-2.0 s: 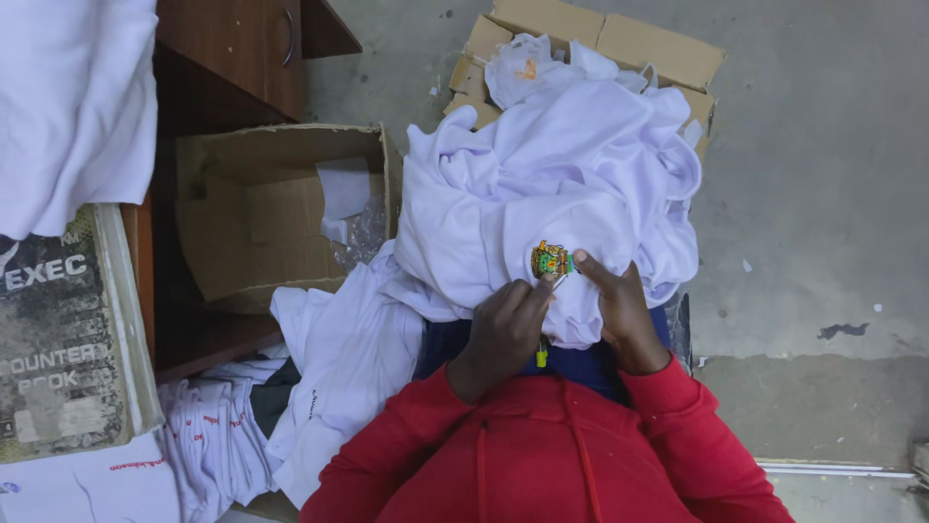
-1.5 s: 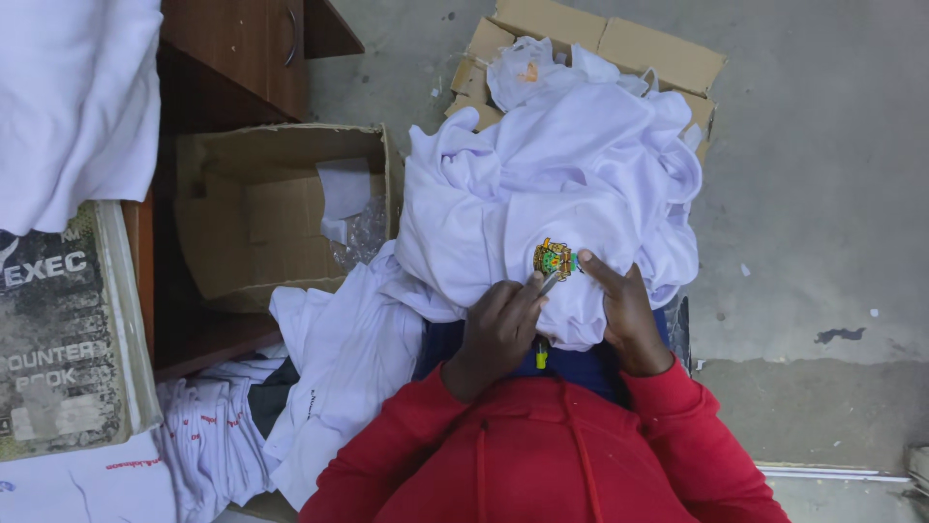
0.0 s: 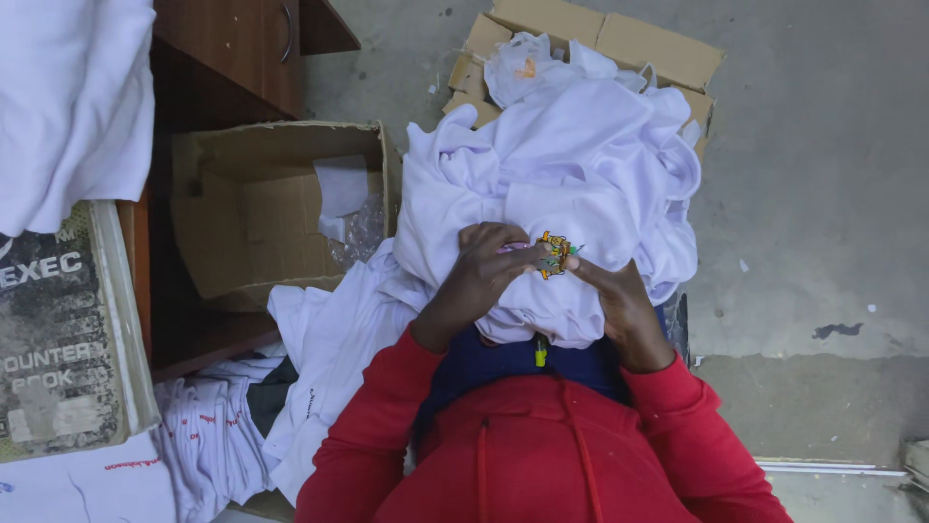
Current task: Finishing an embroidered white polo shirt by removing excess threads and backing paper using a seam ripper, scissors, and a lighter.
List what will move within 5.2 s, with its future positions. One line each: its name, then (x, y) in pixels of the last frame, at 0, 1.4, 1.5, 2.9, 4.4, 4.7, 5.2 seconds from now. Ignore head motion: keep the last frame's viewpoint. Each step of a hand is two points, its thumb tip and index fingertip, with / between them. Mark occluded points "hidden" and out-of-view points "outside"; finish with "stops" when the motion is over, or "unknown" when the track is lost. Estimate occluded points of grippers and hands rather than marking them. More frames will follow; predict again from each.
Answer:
small metal thread snips: (523, 251) (530, 270) (531, 270) (530, 274) (530, 259) (531, 252) (540, 280)
left hand: (532, 267)/(548, 250) (526, 284)/(540, 260) (527, 284)/(540, 262) (534, 282)/(544, 260) (526, 268)/(546, 252) (527, 254)/(542, 254) (549, 292)/(547, 282)
right hand: (560, 248)/(576, 215) (562, 238)/(574, 224) (561, 237)/(573, 223) (563, 237)/(579, 224) (572, 245)/(586, 221) (569, 243)/(585, 221) (608, 238)/(600, 231)

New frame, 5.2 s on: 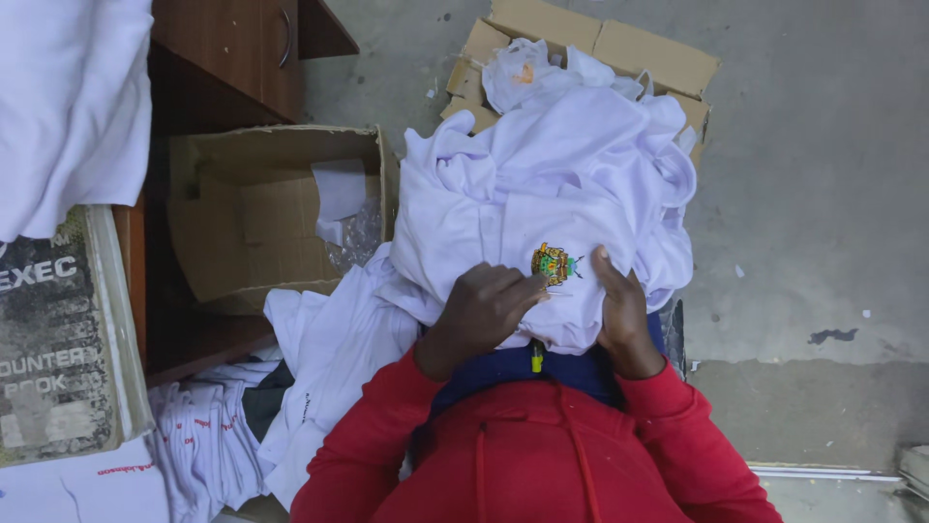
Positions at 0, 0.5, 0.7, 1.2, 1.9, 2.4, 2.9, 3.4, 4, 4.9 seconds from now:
small metal thread snips: (537, 286) (548, 277) (536, 274) (498, 266) (571, 383) (568, 369) stops
yellow lighter: (537, 359) (537, 359) (537, 359) (537, 359) hidden hidden (549, 389) (524, 281) (512, 287) (516, 277)
left hand: (546, 298)/(543, 289) (549, 315)/(562, 318) (481, 242)/(472, 196) (479, 252)/(489, 211) (569, 403)/(575, 394) (538, 363)/(542, 357) (557, 394)/(560, 386) (530, 291)/(541, 280) (512, 258)/(521, 302) (510, 258)/(517, 293)
right hand: (604, 245)/(596, 238) (619, 248)/(596, 247) (599, 250)/(578, 238) (593, 249)/(571, 231) (561, 284)/(568, 237) (565, 278)/(574, 231) (565, 290)/(572, 234) (608, 264)/(600, 235) (624, 274)/(596, 257) (623, 273)/(591, 258)

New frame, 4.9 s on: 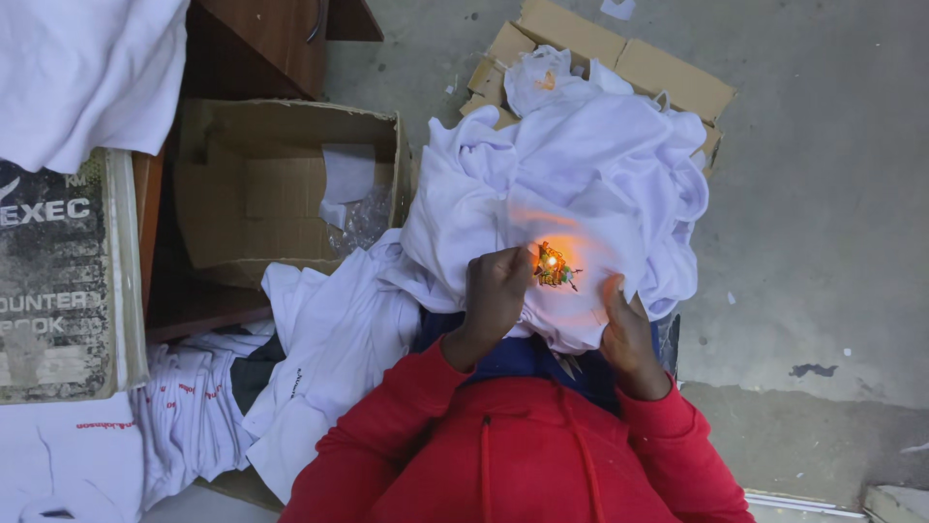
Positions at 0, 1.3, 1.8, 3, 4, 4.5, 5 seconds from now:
yellow lighter: (530, 266) hidden hidden (498, 234) (564, 306) (560, 287) (585, 353)
left hand: (527, 246)/(528, 282) (541, 236)/(524, 268) (558, 262)/(535, 290) (534, 256)/(523, 222) (567, 311)/(572, 294) (573, 301)/(579, 271) (590, 343)/(591, 330)
right hand: (631, 276)/(600, 259) (646, 269)/(612, 250) (640, 252)/(585, 231) (599, 261)/(607, 220) (638, 259)/(619, 248) (648, 266)/(625, 237) (650, 278)/(632, 225)

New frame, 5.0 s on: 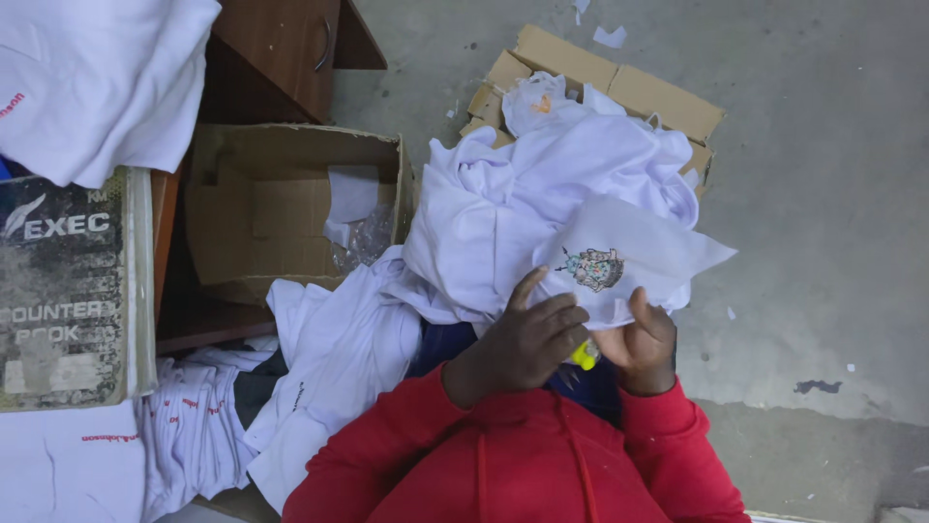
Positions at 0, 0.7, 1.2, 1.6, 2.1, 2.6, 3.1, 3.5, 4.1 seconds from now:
yellow lighter: (581, 356) (484, 291) (416, 245) (474, 258) (513, 393) (521, 375) (519, 361) (519, 361) hidden
left hand: (586, 347)/(587, 334) (494, 272)/(501, 248) (471, 244)/(444, 244) (518, 262)/(496, 248) (522, 410)/(513, 403) (514, 361)/(520, 364) (494, 353)/(509, 332) (494, 350)/(489, 348) (466, 398)/(443, 396)
right hand: (643, 286)/(625, 236) (580, 307)/(567, 298) (588, 281)/(610, 234) (515, 327)/(531, 256) (553, 266)/(534, 253) (542, 254)/(577, 277) (551, 248)/(586, 287) (549, 242)/(581, 280) (564, 244)/(594, 275)

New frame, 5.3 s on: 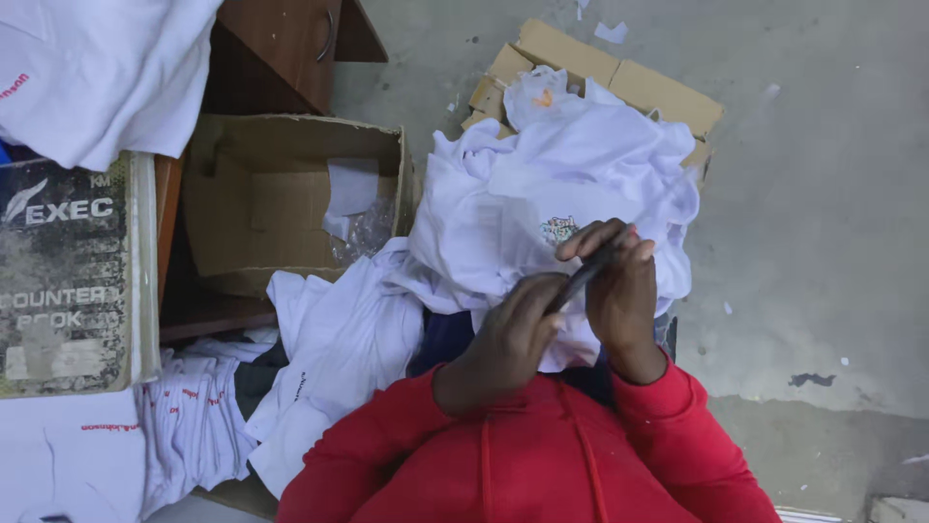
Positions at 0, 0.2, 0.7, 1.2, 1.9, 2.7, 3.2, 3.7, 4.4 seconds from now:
large black-handled scissors: (595, 263) (624, 221) (568, 239) (482, 264) (528, 294) (505, 309) (492, 317) (512, 297) (511, 278)
left hand: (563, 317)/(567, 284) (524, 278)/(536, 245) (545, 292)/(539, 271) (509, 336)/(504, 310) (543, 372)/(551, 341) (484, 359)/(482, 345) (475, 382)/(471, 363) (506, 359)/(490, 342) (512, 334)/(498, 340)
right hand: (661, 243)/(589, 253) (598, 242)/(571, 214) (556, 270)/(540, 226) (560, 277)/(570, 270) (571, 193)/(567, 217) (590, 195)/(575, 209) (570, 192)/(562, 218) (558, 244)/(547, 243) (550, 270)/(546, 275)

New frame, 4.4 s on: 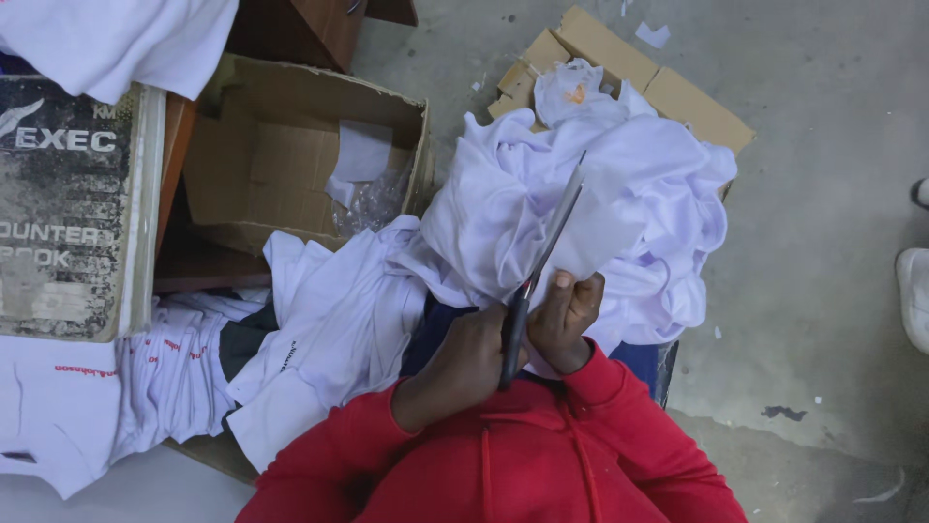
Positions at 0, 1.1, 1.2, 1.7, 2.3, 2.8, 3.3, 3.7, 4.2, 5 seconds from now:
large black-handled scissors: (534, 279) (509, 318) (511, 314) (518, 312) (512, 331) (506, 326) (521, 323) (522, 322) (515, 341) (479, 336)
left hand: (527, 337)/(511, 341) (462, 367)/(480, 320) (480, 366)/(485, 313) (489, 357)/(488, 335) (434, 358)/(439, 346) (462, 369)/(462, 356) (483, 369)/(487, 341) (480, 359)/(477, 348) (451, 352)/(461, 322) (415, 386)/(438, 353)
right hand: (574, 277)/(568, 281) (671, 268)/(664, 253) (635, 270)/(627, 253) (587, 299)/(603, 236) (686, 264)/(608, 261) (636, 286)/(643, 299) (606, 314)/(598, 309) (595, 324)/(612, 344) (637, 293)/(588, 293) (618, 255)/(608, 232)

